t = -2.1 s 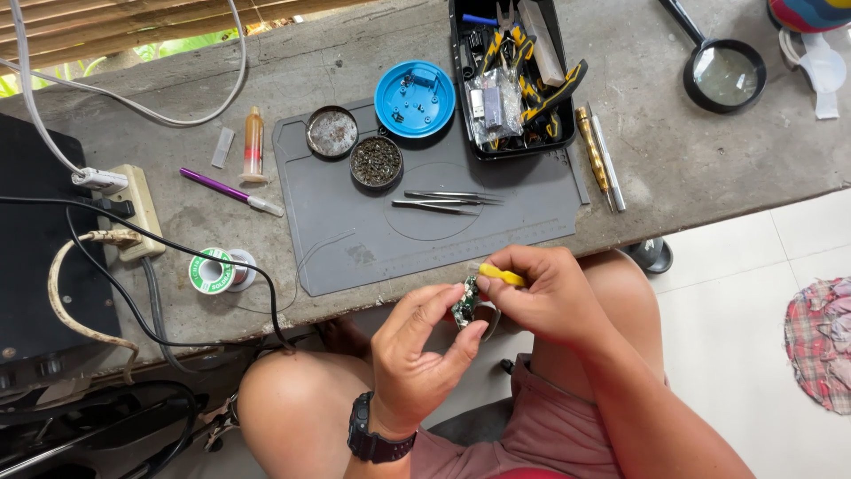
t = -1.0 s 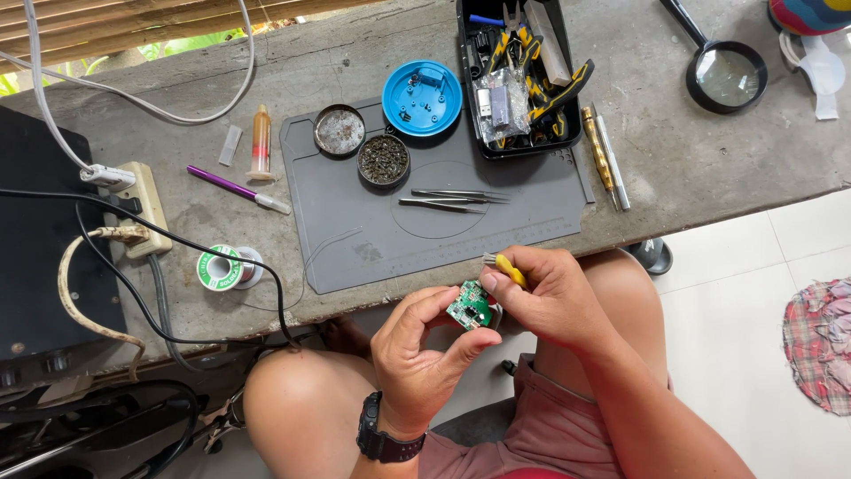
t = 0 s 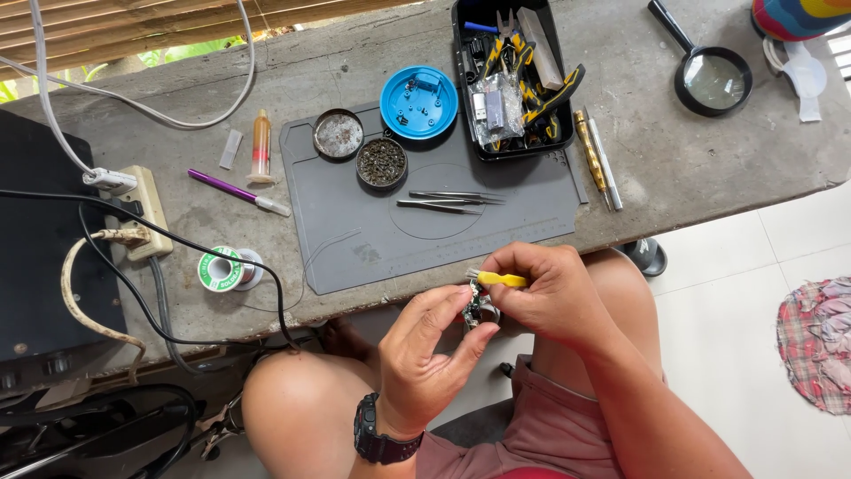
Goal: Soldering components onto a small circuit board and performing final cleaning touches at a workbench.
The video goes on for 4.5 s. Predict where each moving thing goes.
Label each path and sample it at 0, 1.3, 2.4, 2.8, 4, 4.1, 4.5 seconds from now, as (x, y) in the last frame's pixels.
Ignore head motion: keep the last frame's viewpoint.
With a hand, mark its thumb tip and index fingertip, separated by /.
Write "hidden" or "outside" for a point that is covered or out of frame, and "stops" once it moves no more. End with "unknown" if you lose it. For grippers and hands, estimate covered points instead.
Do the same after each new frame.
small green circuit board: (475, 306) (470, 308) (399, 284) (389, 284) hidden hidden hidden
yellow brush: (512, 281) (508, 285) (478, 282) (497, 248) (505, 222) stops
left hand: (491, 324)/(470, 295) (486, 324)/(466, 294) (387, 285)/(382, 261) (373, 282)/(367, 258) (288, 278)/(292, 260) (259, 290)/(275, 293) (206, 308)/(219, 290)
right hand: (493, 285)/(485, 283) (487, 289)/(487, 287) (502, 280)/(485, 282) (517, 253)/(502, 251) outside outside outside

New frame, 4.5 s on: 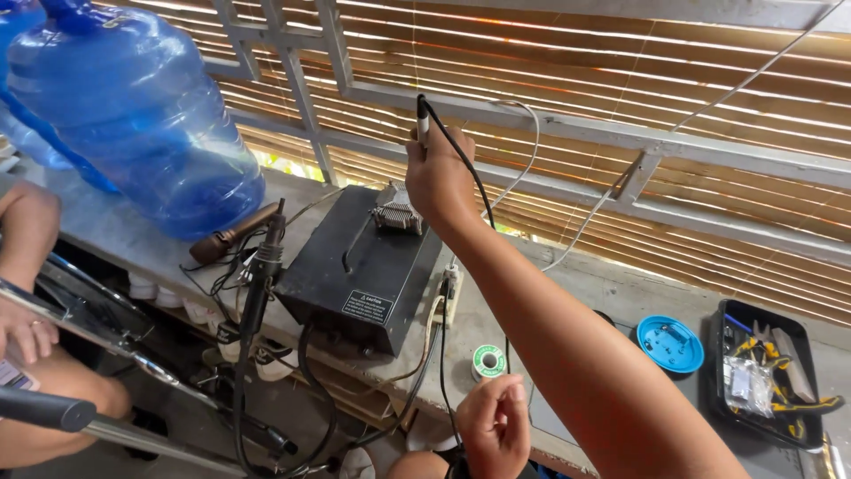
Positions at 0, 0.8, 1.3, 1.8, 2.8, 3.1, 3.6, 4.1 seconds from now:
white and black soldering iron: (423, 136) (804, 398) (725, 393) (723, 392) outside outside outside (742, 470)
thin solder wire: (571, 397) (571, 397) (571, 397) (565, 400) (591, 429) (590, 434) (592, 436) (583, 432)
left hand: (514, 387)/(523, 381) outside/(622, 470) (563, 402)/(568, 389) (562, 399)/(556, 400) (590, 427)/(586, 434) (585, 425)/(585, 430) (590, 427)/(583, 432) (590, 425)/(589, 425)
right hand: (417, 144)/(415, 149) (742, 376)/(757, 372) (673, 380)/(690, 375) (677, 381)/(693, 375) outside outside outside (716, 466)/outside

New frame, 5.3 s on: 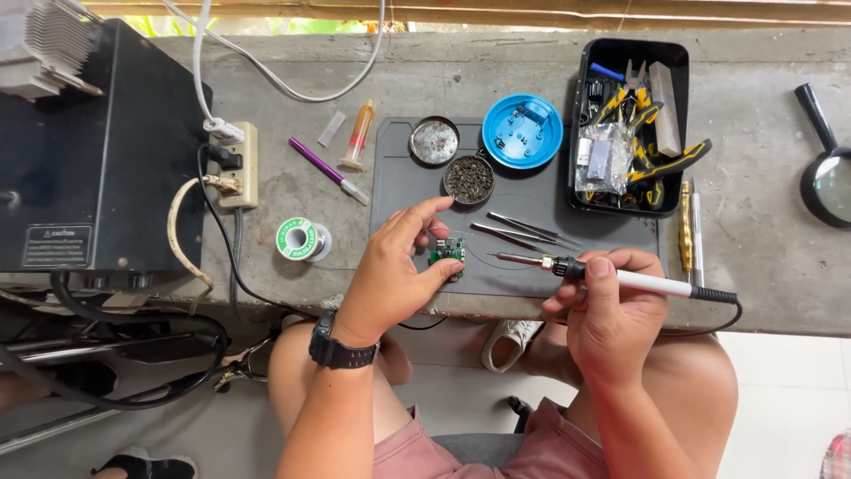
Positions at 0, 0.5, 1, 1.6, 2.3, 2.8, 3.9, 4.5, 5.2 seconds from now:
small green circuit board: (447, 254) (452, 220) (448, 211) (454, 214) (457, 212) stops
white and black soldering iron: (616, 277) (609, 273) (613, 275) (613, 277) (615, 277) (607, 275) (589, 268) (601, 294) (570, 284)
thin solder wire: (481, 259) (481, 259) (481, 259) (481, 259) (481, 259) (444, 231) (448, 243) (453, 256) (428, 245)
left hand: (460, 264)/(450, 203) (457, 227)/(458, 188) (444, 212)/(442, 176) (461, 230)/(454, 188) (466, 225)/(452, 192) (430, 229)/(435, 231) (439, 236)/(441, 237) (441, 250)/(443, 252) (414, 246)/(413, 246)
right hand: (605, 258)/(613, 259) (592, 254)/(601, 262) (595, 256)/(603, 264) (598, 258)/(606, 267) (599, 259)/(607, 267) (587, 255)/(596, 263) (561, 248)/(572, 257) (575, 273)/(582, 283) (547, 268)/(556, 275)

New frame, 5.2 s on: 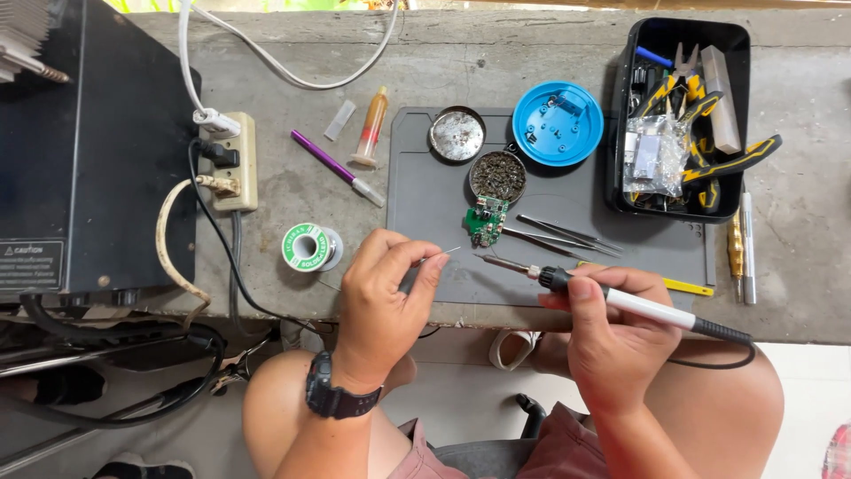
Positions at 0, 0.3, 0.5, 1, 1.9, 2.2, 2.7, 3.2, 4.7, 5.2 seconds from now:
white and black soldering iron: (612, 297) (602, 296) (597, 297) (588, 295) (589, 295) (594, 295) (625, 279) (644, 272) (644, 259) (638, 267)
thin solder wire: (448, 251) (454, 259) (452, 260) (449, 261) (449, 260) (443, 259) (447, 259) (448, 249) (463, 192) (463, 192)
left hand: (438, 256)/(437, 256) (438, 260)/(441, 268) (432, 261)/(435, 273) (429, 262)/(432, 275) (429, 262)/(432, 275) (425, 262)/(428, 271) (430, 262)/(431, 269) (439, 247)/(442, 246) (461, 227)/(456, 176) (462, 226)/(460, 176)
right hand: (586, 278)/(594, 285) (569, 278)/(583, 283) (562, 276)/(577, 283) (555, 274)/(568, 282) (552, 274)/(568, 281) (558, 272)/(572, 281) (621, 254)/(619, 280) (639, 249)/(635, 265) (630, 248)/(660, 241) (605, 264)/(652, 243)

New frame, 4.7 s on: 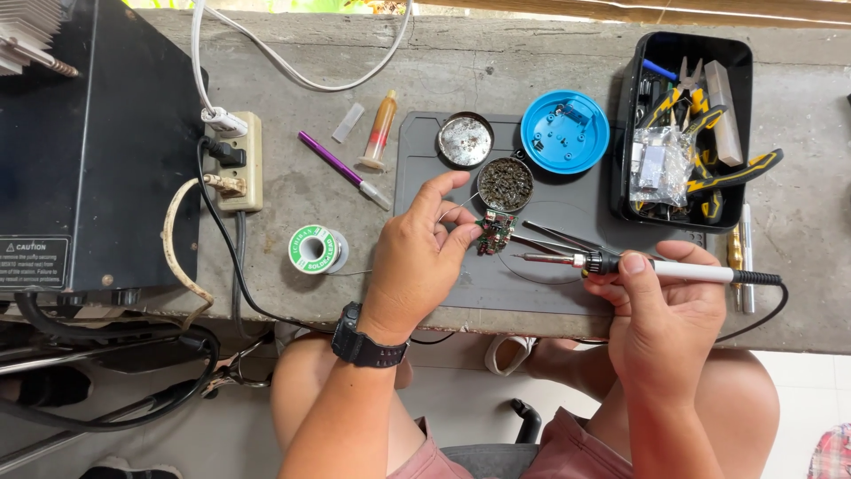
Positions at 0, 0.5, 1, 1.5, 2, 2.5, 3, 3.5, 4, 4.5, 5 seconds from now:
right hand: (635, 256)/(665, 250) (611, 271)/(657, 252) (606, 268)/(654, 251) (603, 268)/(653, 251) (602, 267)/(651, 250) (602, 266)/(650, 250) (602, 266)/(650, 250) (601, 267)/(649, 250) stops

